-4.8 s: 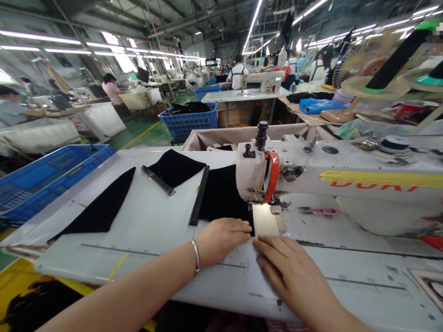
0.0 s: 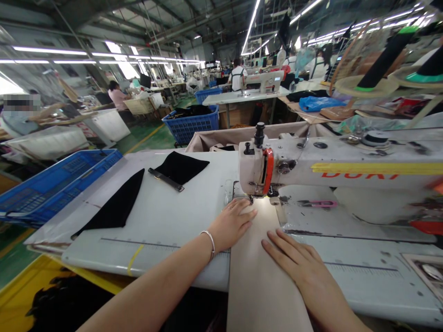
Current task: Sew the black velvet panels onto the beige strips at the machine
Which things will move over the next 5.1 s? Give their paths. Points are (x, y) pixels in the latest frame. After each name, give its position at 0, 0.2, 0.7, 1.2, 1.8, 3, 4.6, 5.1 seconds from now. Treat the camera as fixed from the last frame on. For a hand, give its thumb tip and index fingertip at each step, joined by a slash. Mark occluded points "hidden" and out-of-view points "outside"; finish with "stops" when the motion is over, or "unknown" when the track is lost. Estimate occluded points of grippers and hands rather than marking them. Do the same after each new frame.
beige strip: (262, 272) (261, 271) (256, 261) (258, 266) (271, 273) (277, 276) (271, 244) (268, 222)
black velvet panel with zipper: (179, 169) (179, 169) (175, 166) (201, 244) (217, 273) (227, 262) (226, 226) (226, 206)
left hand: (251, 223)/(259, 212) (252, 223)/(260, 212) (196, 182)/(196, 178) (194, 212)/(198, 210) (230, 205)/(233, 203) (250, 218)/(254, 214) (254, 280)/(263, 259) (250, 258)/(257, 257)
right hand: (284, 264)/(265, 245) (286, 263)/(266, 244) (268, 233)/(258, 219) (261, 229)/(255, 214) (261, 229)/(254, 215) (259, 231)/(254, 212) (277, 303)/(262, 284) (269, 271)/(258, 254)

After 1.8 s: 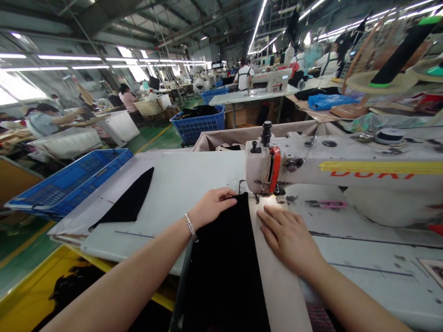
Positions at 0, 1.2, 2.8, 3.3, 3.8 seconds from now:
beige strip: (277, 272) (283, 275) (276, 243) (273, 221) (271, 209)
black velvet panel with zipper: (223, 267) (233, 257) (233, 223) (233, 204) (232, 187)
left hand: (236, 203)/(238, 202) (255, 217)/(260, 213) (260, 278)/(269, 257) (256, 256)/(263, 255) (254, 228)/(261, 226)
right hand: (267, 229)/(260, 214) (264, 230)/(260, 211) (282, 301)/(268, 282) (274, 269)/(264, 252) (269, 246)/(262, 229)

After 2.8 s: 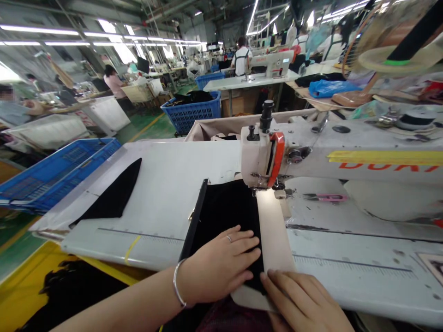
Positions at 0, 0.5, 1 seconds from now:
beige strip: (273, 240) (270, 216) (268, 203)
black velvet panel with zipper: (225, 221) (226, 201) (226, 182)
left hand: (254, 277)/(264, 254) (250, 254)/(258, 252) (249, 223)/(257, 220)
right hand: (278, 302)/(263, 280) (270, 267)/(259, 249) (264, 241)/(258, 224)

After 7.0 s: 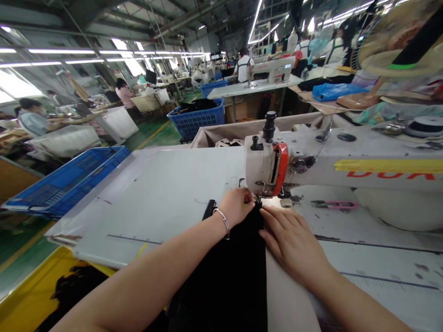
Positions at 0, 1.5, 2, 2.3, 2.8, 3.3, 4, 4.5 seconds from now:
black velvet panel with zipper: (227, 272) (230, 255) (232, 263) (231, 247) (231, 217) (231, 197) (231, 174) (230, 171)
beige strip: (285, 286) (285, 266) (287, 272) (283, 255) (277, 230) (275, 216) (272, 203) (271, 201)
left hand: (252, 204)/(252, 205) outside (261, 275)/(273, 248) (257, 249)/(269, 232) (256, 282)/(268, 278) (256, 247)/(263, 246) (253, 209)/(259, 210) (253, 204)/(259, 206)
right hand: (264, 234)/(262, 212) outside/(277, 319) unknown

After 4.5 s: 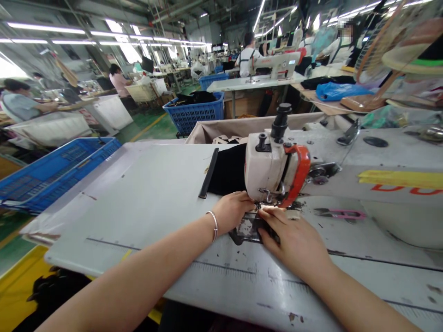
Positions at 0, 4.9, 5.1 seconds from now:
left hand: (251, 209)/(257, 211) outside outside

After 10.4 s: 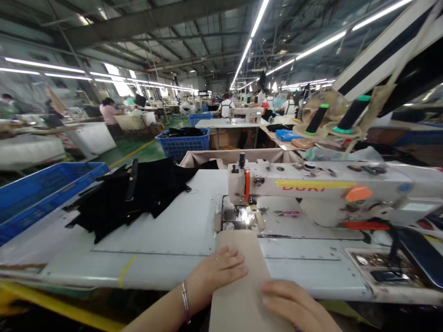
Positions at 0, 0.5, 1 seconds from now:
beige strip: (242, 286) (244, 270) (245, 266)
left hand: (235, 289)/(249, 271) (226, 241)/(240, 236) (237, 235)/(243, 223)

